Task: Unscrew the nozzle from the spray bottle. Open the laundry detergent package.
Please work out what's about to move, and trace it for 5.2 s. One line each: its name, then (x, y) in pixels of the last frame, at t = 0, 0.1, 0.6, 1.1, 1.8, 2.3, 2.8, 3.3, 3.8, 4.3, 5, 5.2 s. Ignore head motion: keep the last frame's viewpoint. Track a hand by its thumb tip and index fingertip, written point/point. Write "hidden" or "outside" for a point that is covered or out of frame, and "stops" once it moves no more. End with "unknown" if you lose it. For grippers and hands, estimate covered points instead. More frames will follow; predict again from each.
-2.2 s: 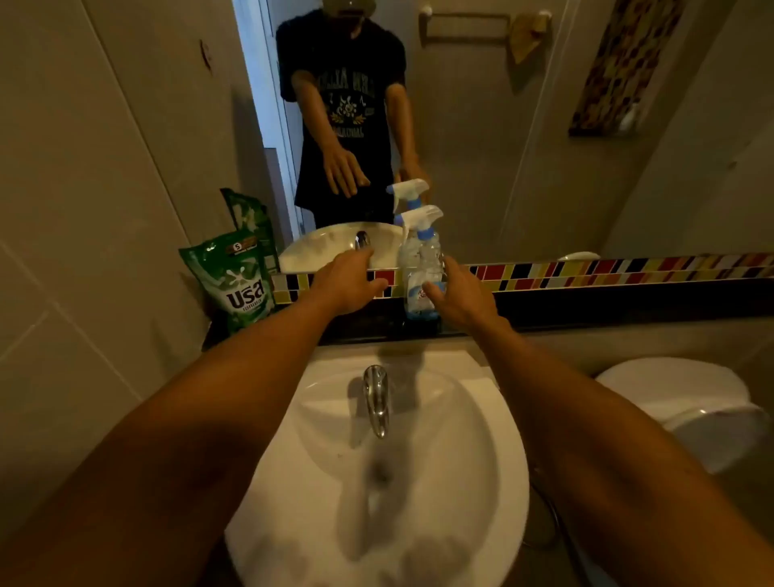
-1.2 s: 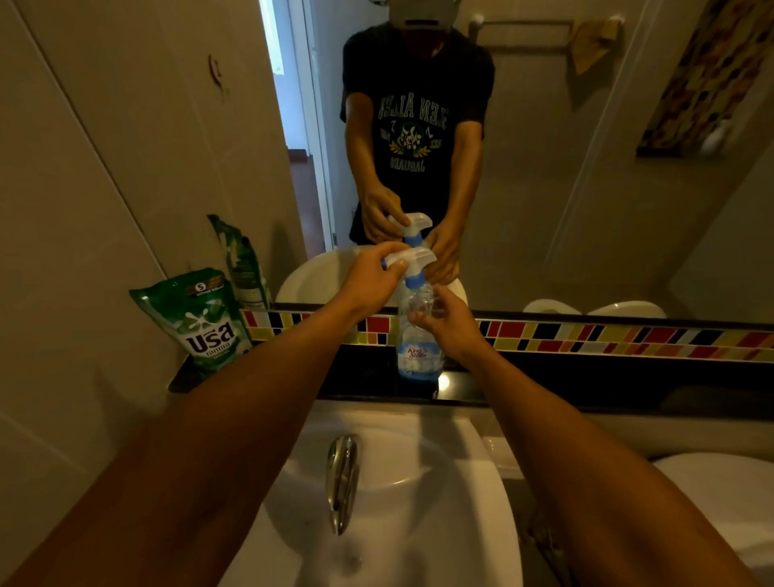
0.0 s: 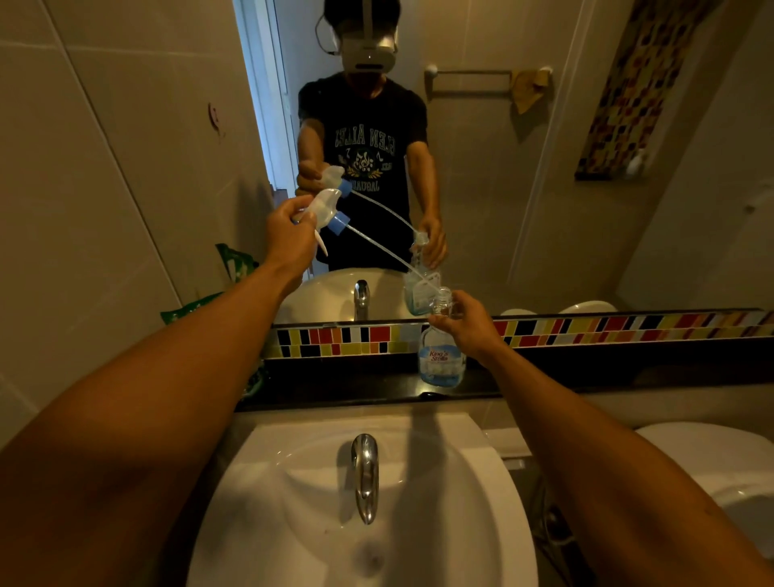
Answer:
clear spray bottle with blue label: (441, 345) (442, 343) (435, 337) (436, 346) (395, 344) stops
white and blue spray nozzle with tube: (325, 211) (318, 216) (309, 274) (311, 327) (336, 362) (339, 366) (340, 365) (340, 365) (340, 365) (340, 365) hidden hidden
green laundry detergent pouch: (200, 312) (200, 312) (200, 312) (200, 312) (200, 312) (200, 312) (200, 312) (200, 312) (219, 341) (231, 337) (323, 335) (337, 339)
left hand: (314, 213)/(315, 199) (306, 220)/(305, 205) (297, 278)/(299, 271) (299, 339)/(305, 335) (330, 373)/(327, 368) (327, 377)/(326, 372) (311, 366)/(305, 360) (208, 369)/(198, 368) (191, 360)/(192, 347) (203, 336)/(206, 339) (295, 306)/(303, 303) (312, 302)/(317, 303)
right hand: (432, 319)/(437, 298) (433, 317)/(438, 298) (433, 312)/(440, 294) (433, 319)/(438, 304) (391, 324)/(393, 307) (392, 341)/(396, 316) (392, 337)/(407, 321) (293, 354)/(294, 340) (256, 334)/(248, 324) (269, 337)/(265, 340) (336, 350)/(355, 325) (336, 362)/(373, 323)

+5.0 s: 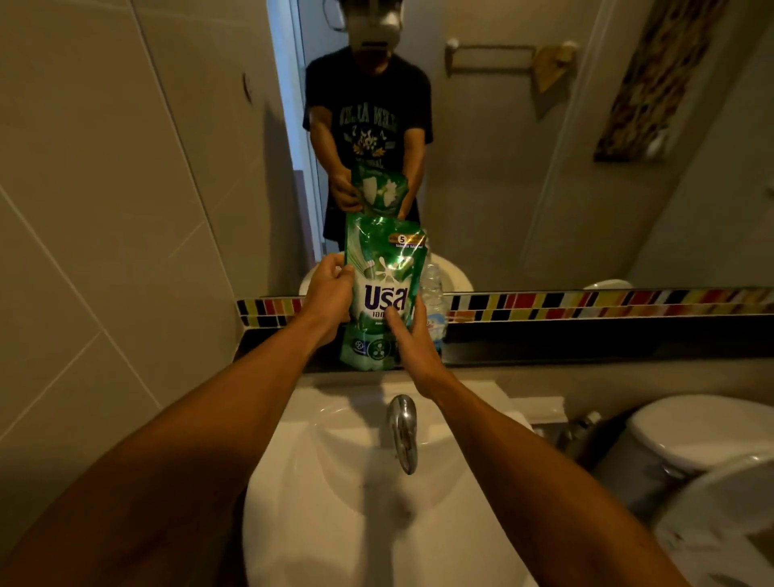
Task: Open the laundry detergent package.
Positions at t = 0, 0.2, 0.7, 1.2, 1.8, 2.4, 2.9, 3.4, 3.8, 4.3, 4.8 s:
left hand: (350, 267)/(356, 265) (365, 264)/(371, 264) (362, 269)/(371, 264) (366, 257)/(370, 251) (374, 251)/(373, 238) (376, 249)/(376, 235) (378, 245)/(378, 232) (378, 244)/(381, 231) (376, 242)/(380, 230) (375, 241)/(380, 227) (375, 236)/(377, 223)
right hand: (388, 310)/(403, 288) (389, 321)/(420, 286) (386, 329)/(427, 288) (386, 320)/(415, 282) (387, 313)/(420, 281) (384, 309)/(414, 281) (386, 306)/(413, 279) (385, 303)/(411, 275) (382, 301)/(410, 272) stops

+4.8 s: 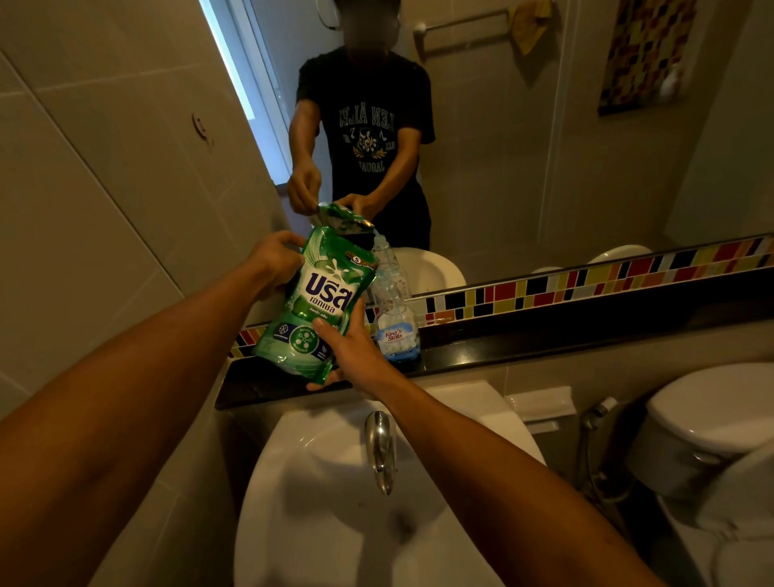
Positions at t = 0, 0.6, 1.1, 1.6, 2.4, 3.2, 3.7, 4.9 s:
green laundry detergent pouch: (317, 304) (314, 301) (312, 299) (311, 298) (308, 295) (306, 293) (306, 292) (316, 303)
left hand: (304, 261)/(307, 246) (302, 259)/(307, 243) (301, 256)/(307, 241) (299, 253)/(306, 238) (296, 249)/(304, 235) (296, 246)/(304, 233) (296, 245)/(305, 232) (302, 256)/(310, 245)
right hand: (312, 323)/(342, 291) (312, 321)/(339, 289) (310, 318)/(336, 287) (305, 316)/(334, 284) (304, 314)/(327, 284) (302, 312)/(325, 283) (303, 311)/(325, 283) (312, 320)/(337, 292)

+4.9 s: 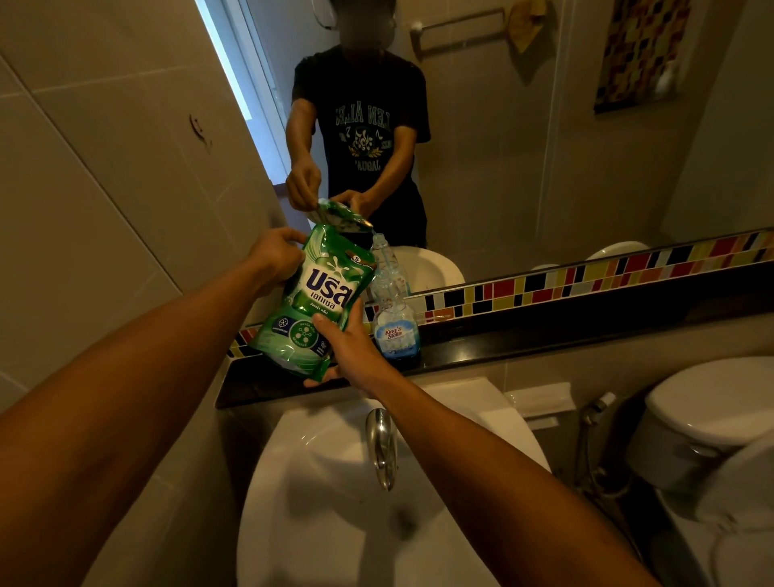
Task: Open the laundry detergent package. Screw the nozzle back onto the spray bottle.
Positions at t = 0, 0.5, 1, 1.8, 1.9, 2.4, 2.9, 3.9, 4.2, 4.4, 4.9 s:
green laundry detergent pouch: (316, 301) (338, 320) (347, 319) (255, 330) (244, 336) (219, 339) (214, 340) (217, 334) stops
left hand: (302, 255)/(309, 243) (310, 286)/(313, 273) (318, 309)/(321, 300) (225, 328)/(224, 324) (215, 336)/(213, 330) (191, 345)/(186, 341) (194, 353)/(183, 351) (350, 348)/(339, 338) (355, 350)/(343, 344) (358, 352)/(346, 352) (351, 350)/(341, 349)
right hand: (312, 318)/(337, 290) (332, 339)/(371, 303) (374, 319)/(376, 309) (300, 327)/(294, 325) (289, 331)/(282, 329) (262, 334)/(256, 332) (270, 339)/(268, 331) (395, 319)/(415, 296) (380, 311)/(394, 284) (385, 314)/(393, 293) (384, 315)/(388, 295)

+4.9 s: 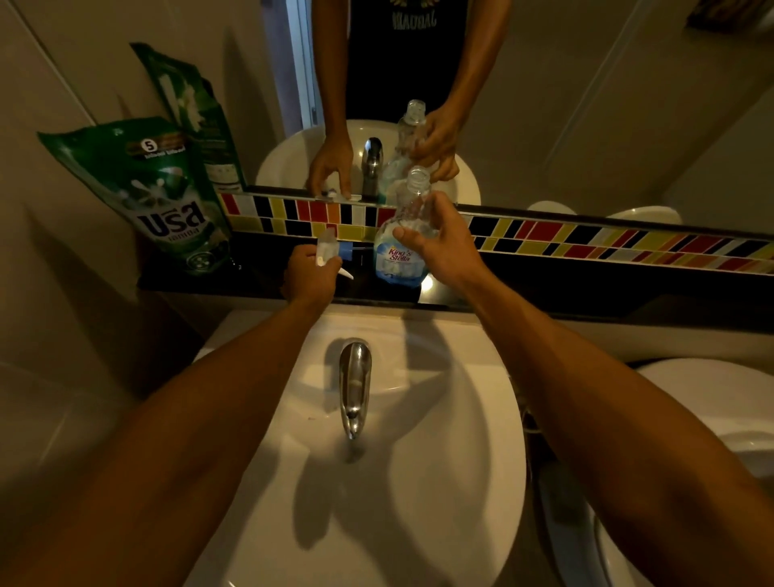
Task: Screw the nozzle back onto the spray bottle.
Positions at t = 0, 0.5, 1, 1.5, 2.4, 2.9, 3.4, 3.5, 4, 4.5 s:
clear spray bottle with blue label: (405, 237) (428, 244) (463, 273) (459, 279) (415, 265) (394, 266) (393, 266) (393, 265) (391, 264) (385, 262)
white and blue spray nozzle with tube: (331, 252) (275, 207) (177, 33) outside (378, 94) (352, 80) (349, 76) (351, 74) (363, 71) (365, 68)
left hand: (337, 259)/(322, 253) (284, 218)/(267, 203) (189, 50)/(149, 10) outside (369, 129)/(373, 60) (385, 124)/(347, 46) (377, 113)/(345, 39) (374, 117)/(346, 39) (380, 120)/(355, 33) (374, 115)/(355, 26)
right hand: (400, 230)/(411, 203) (425, 212)/(436, 186) (443, 241)/(457, 213) (435, 249)/(447, 218) (383, 223)/(399, 180) (358, 216)/(375, 173) (354, 216)/(373, 168) (355, 214)/(374, 167) (356, 210)/(373, 167) (350, 207)/(371, 166)

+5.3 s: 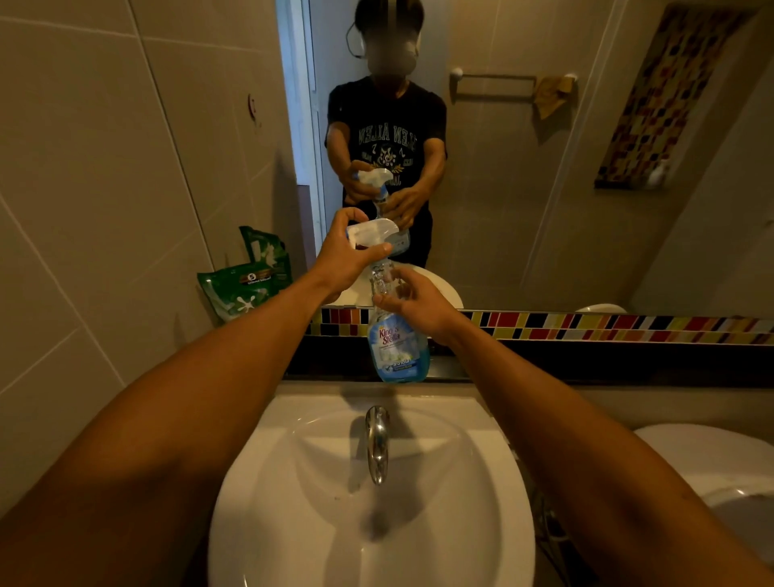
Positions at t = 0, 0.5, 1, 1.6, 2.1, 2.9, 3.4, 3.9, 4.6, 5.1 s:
clear spray bottle with blue label: (397, 330) (399, 330) (396, 331) (395, 332) (397, 334) (392, 337) (387, 346) (396, 344) (427, 335) (447, 331)
white and blue spray nozzle with tube: (374, 234) (376, 234) (375, 235) (376, 235) (376, 238) (370, 239) (371, 245) (377, 248) (432, 264) (450, 269)
left hand: (390, 246)/(369, 219) (391, 250)/(372, 218) (390, 248)/(369, 220) (385, 253)/(371, 221) (387, 255)/(370, 224) (385, 258)/(369, 226) (381, 264)/(371, 232) (391, 266)/(360, 211) (409, 339)/(403, 320) (438, 334)/(430, 317)
right hand: (375, 297)/(383, 275) (378, 296)/(384, 275) (373, 297)/(379, 277) (375, 296)/(381, 276) (375, 300)/(380, 283) (373, 302)/(373, 283) (373, 305)/(369, 294) (384, 306)/(380, 295) (422, 306)/(424, 292) (445, 305)/(444, 291)

